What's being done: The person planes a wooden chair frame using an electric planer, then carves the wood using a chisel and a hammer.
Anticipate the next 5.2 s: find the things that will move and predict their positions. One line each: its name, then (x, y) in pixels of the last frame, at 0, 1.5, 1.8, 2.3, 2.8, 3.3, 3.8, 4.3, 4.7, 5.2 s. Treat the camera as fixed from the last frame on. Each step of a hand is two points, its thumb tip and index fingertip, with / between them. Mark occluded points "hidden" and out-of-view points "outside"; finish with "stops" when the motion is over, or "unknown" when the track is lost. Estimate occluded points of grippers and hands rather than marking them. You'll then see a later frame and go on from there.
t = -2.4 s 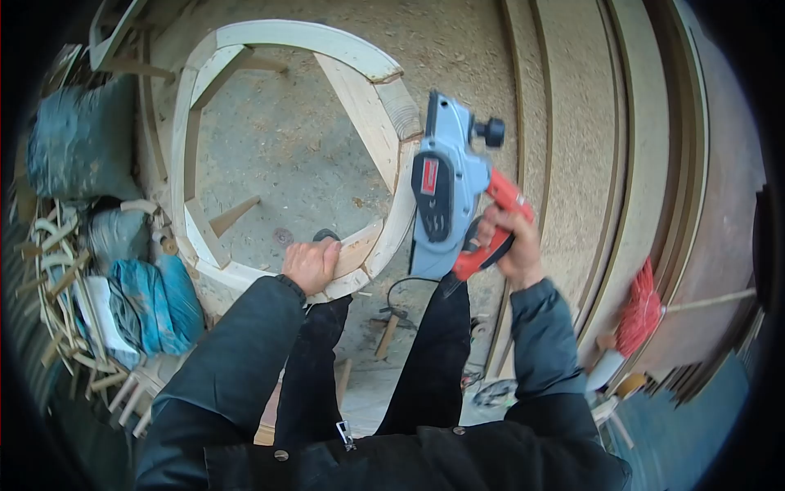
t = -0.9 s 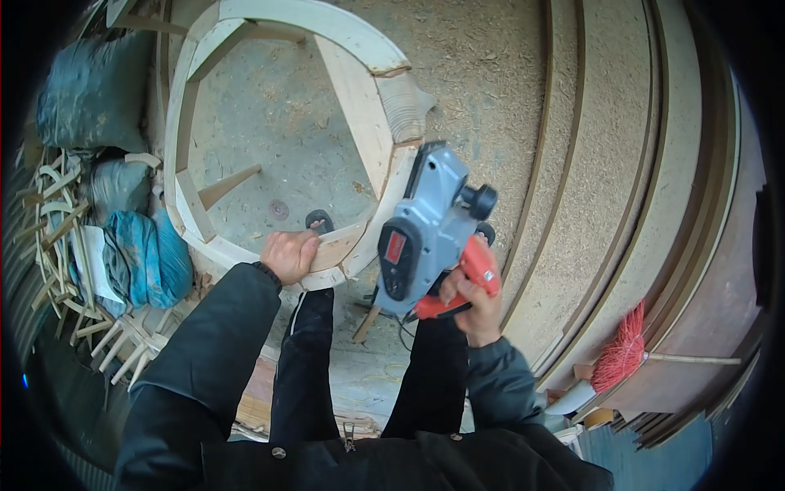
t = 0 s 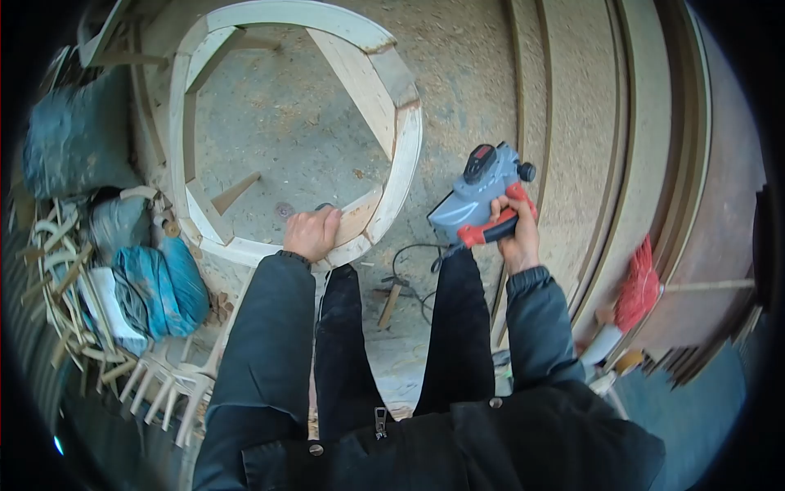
wooden chair frame: (294, 135) (323, 155) (310, 147) (310, 154) (353, 182) (357, 182) (357, 180) (358, 178) (337, 175) (318, 182)
grey and red electric planer: (483, 199) (488, 333) (488, 330) (487, 337) (488, 309) (490, 235) (486, 225) stops
left hand: (337, 212)/(331, 219) (378, 87)/(380, 95) (371, 78)/(372, 85) (384, 90)/(381, 94) (391, 146)/(383, 144) (384, 147)/(379, 141) unknown
right hand: (511, 198)/(504, 197) (484, 349)/(488, 345) (482, 352)/(486, 345) (484, 358)/(488, 353) (489, 322)/(491, 318) (486, 245)/(487, 242) (477, 237)/(481, 237) (476, 240)/(483, 239) (429, 277)/(434, 268) (405, 301)/(408, 291)

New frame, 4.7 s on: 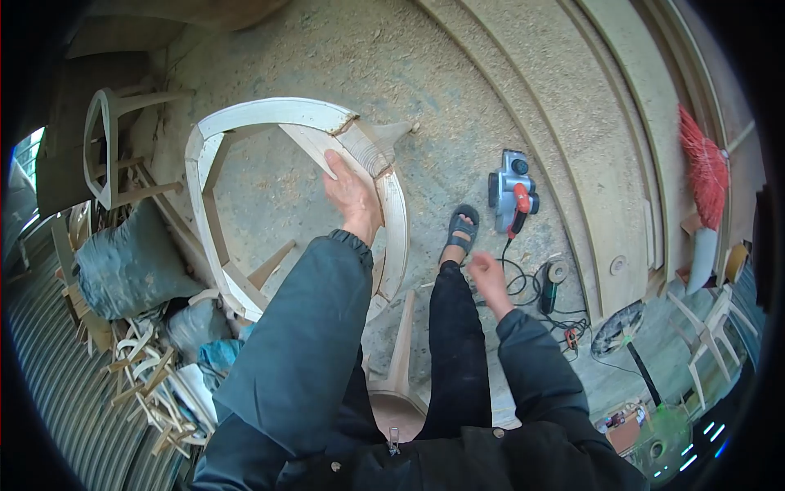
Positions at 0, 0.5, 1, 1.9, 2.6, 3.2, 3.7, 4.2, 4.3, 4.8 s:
wooden chair frame: (294, 200) (291, 215) (301, 214) (194, 250) (310, 243) (353, 251) (440, 234) (423, 219) (428, 236) (319, 295)
wooden-handled hammer: hidden hidden hidden hidden hidden hidden (463, 312) (459, 305) (465, 312) (487, 359)
left hand: (323, 153)/(339, 152) (329, 154)/(347, 156) (316, 142)/(336, 145) (103, 297)/(143, 240) (281, 307)/(313, 269) (326, 285)/(314, 259) (388, 274)/(378, 253) (374, 259)/(365, 238) (394, 273)/(383, 246) (303, 326)/(291, 305)
right hand: (468, 266)/(472, 255) (449, 300)/(451, 289) (473, 306)/(475, 297) (474, 312)/(477, 297) (422, 232)/(418, 218) (532, 363)/(550, 349) (474, 352)/(482, 349) (453, 321)/(453, 318) (462, 335)/(465, 332) (473, 373)/(472, 375)

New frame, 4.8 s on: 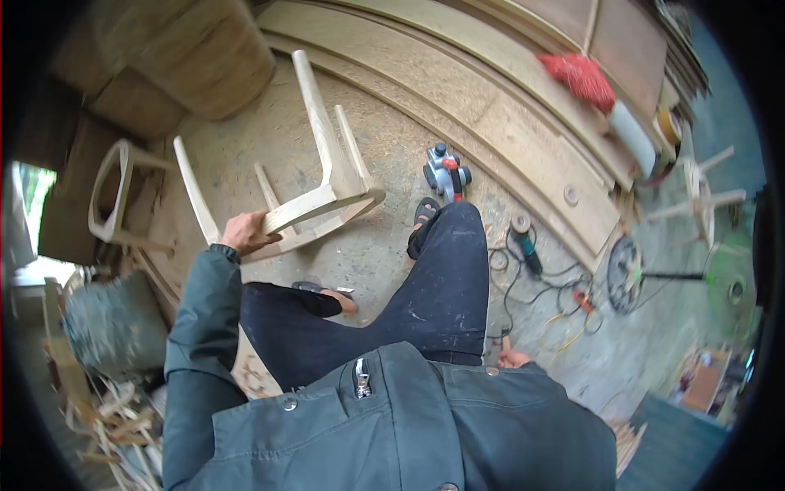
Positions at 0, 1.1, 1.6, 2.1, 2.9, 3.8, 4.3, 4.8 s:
wooden chair frame: (292, 196) (283, 221) (289, 209) (296, 213) (206, 205) (292, 207) stops
wooden-handled hammer: (505, 345) (479, 227) (394, 172) (387, 179) hidden (384, 180) stops
left hand: (278, 237)/(269, 218) (286, 253)/(266, 239) (278, 242)/(261, 220) unknown
right hand: (495, 356)/(496, 359) (454, 263)/(460, 252) (370, 179)/(376, 183) (364, 190)/(363, 192) (382, 202)/(381, 201) (364, 193)/(367, 181) (367, 195)/(368, 191) (368, 196)/(370, 192)

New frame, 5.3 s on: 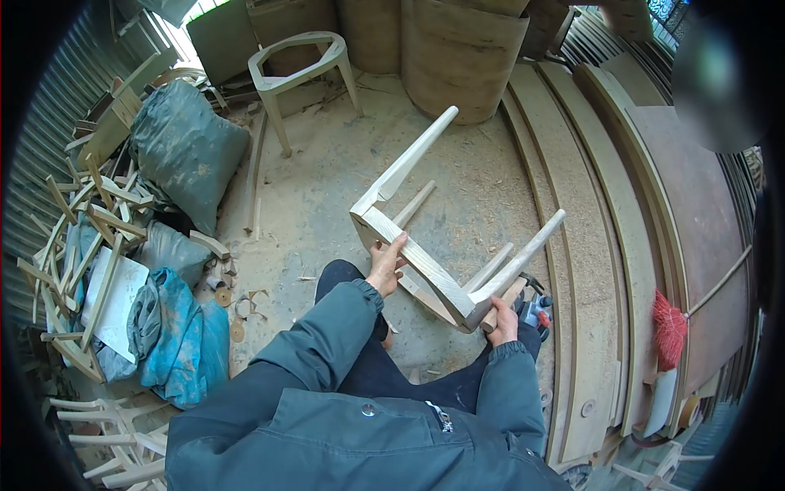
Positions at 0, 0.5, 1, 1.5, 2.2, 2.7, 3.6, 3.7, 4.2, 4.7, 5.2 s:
wooden chair frame: (442, 252) (424, 245) (418, 250) (428, 261) (427, 273) (440, 272) (409, 250) stops
wooden-handled hammer: (509, 298) (514, 302) (514, 343) (560, 418) (462, 421) (496, 419) (467, 285) (466, 278) (509, 263) (514, 228) (507, 190)
chisel with dark wooden handle: hidden hidden hidden hidden hidden hidden (439, 295) (444, 286) (431, 196) (417, 175) (412, 175)
left hand: (404, 234)/(388, 241) (400, 242)/(411, 252) (384, 238)/(401, 250) (388, 245)/(409, 262) (382, 236)/(391, 254) (389, 242)/(401, 260) (436, 309)/(453, 287) (439, 305)/(451, 260) (442, 204)/(445, 192) (433, 177)/(428, 164) (429, 173)/(424, 164)
right hand: (494, 296)/(493, 291) (495, 302)/(494, 303) (492, 347)/(499, 341) (541, 415)/(549, 420) (450, 405)/(446, 405) (482, 408)/(483, 409) (462, 289)/(449, 289) (466, 271)/(445, 280) (492, 262)/(503, 260) (493, 240)/(508, 230) (491, 180)/(497, 178)

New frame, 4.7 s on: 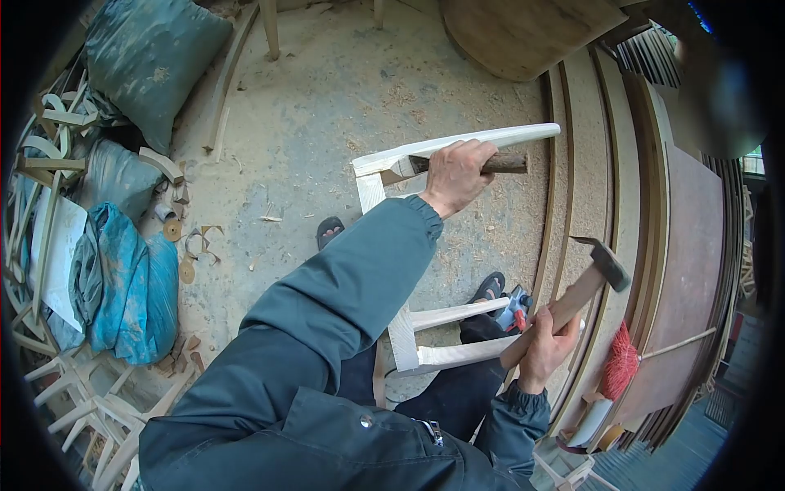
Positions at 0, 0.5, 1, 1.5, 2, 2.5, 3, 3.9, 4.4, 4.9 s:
wooden-handled hammer: (572, 301) (601, 281) (560, 244) (625, 251) (562, 202) (518, 188) (546, 253) (528, 190) (550, 175) (594, 171)
chisel with dark wooden handle: (469, 163) (464, 163) (460, 164) (440, 141) (441, 141) (428, 135) (475, 189) (439, 134) (431, 126) (437, 131)
left hand: (491, 174)/(492, 155) (490, 170)/(489, 156) (487, 164)/(484, 157) (469, 145)/(465, 131) (469, 140)/(465, 130) (449, 133)/(449, 122) (493, 196)/(493, 194) (464, 132)/(457, 125) (455, 121)/(448, 118) (459, 123)/(450, 122)
right hand: (544, 307)/(562, 294) (587, 252)/(595, 254) (543, 229)/(548, 228) (629, 231)/(635, 228) (537, 192)/(541, 191) (503, 207)/(510, 197) (538, 240)/(541, 244) (513, 206)/(517, 198) (529, 190)/(538, 178) (579, 155)/(584, 154)

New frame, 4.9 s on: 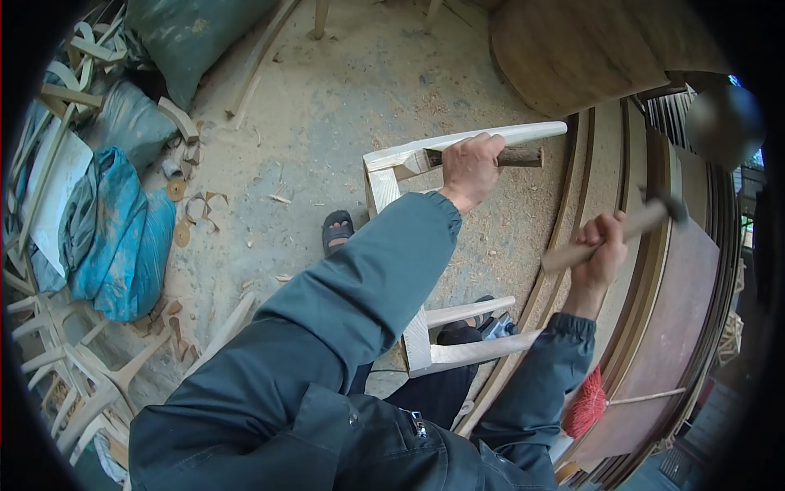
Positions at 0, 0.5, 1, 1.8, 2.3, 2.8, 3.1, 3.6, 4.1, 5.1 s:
wooden-handled hammer: (617, 232) (544, 216) (553, 219) (547, 255) (582, 264) (602, 270) (545, 222) (570, 221) (598, 219) (549, 231)
chisel with dark wooden handle: (481, 157) (477, 157) (474, 155) (496, 179) (487, 167) (488, 161) (479, 159) (481, 151) (481, 155) (467, 168)
left hand: (503, 155)/(496, 152) (490, 147)/(496, 146) (480, 148)/(486, 145) (514, 183)/(517, 174) (509, 173)/(510, 162) (510, 166)/(510, 156) (507, 166)/(506, 154) (500, 150)/(500, 146) (499, 154)/(499, 149) (483, 164)/(486, 159)
right hand: (608, 215)/(612, 215) (525, 233)/(529, 228) (532, 212)/(539, 212) (525, 253)/(536, 252) (560, 253)/(571, 255) (595, 249)/(602, 253) (536, 233)/(544, 231) (551, 232)/(559, 225) (573, 200)/(578, 201) (528, 229)/(538, 226)

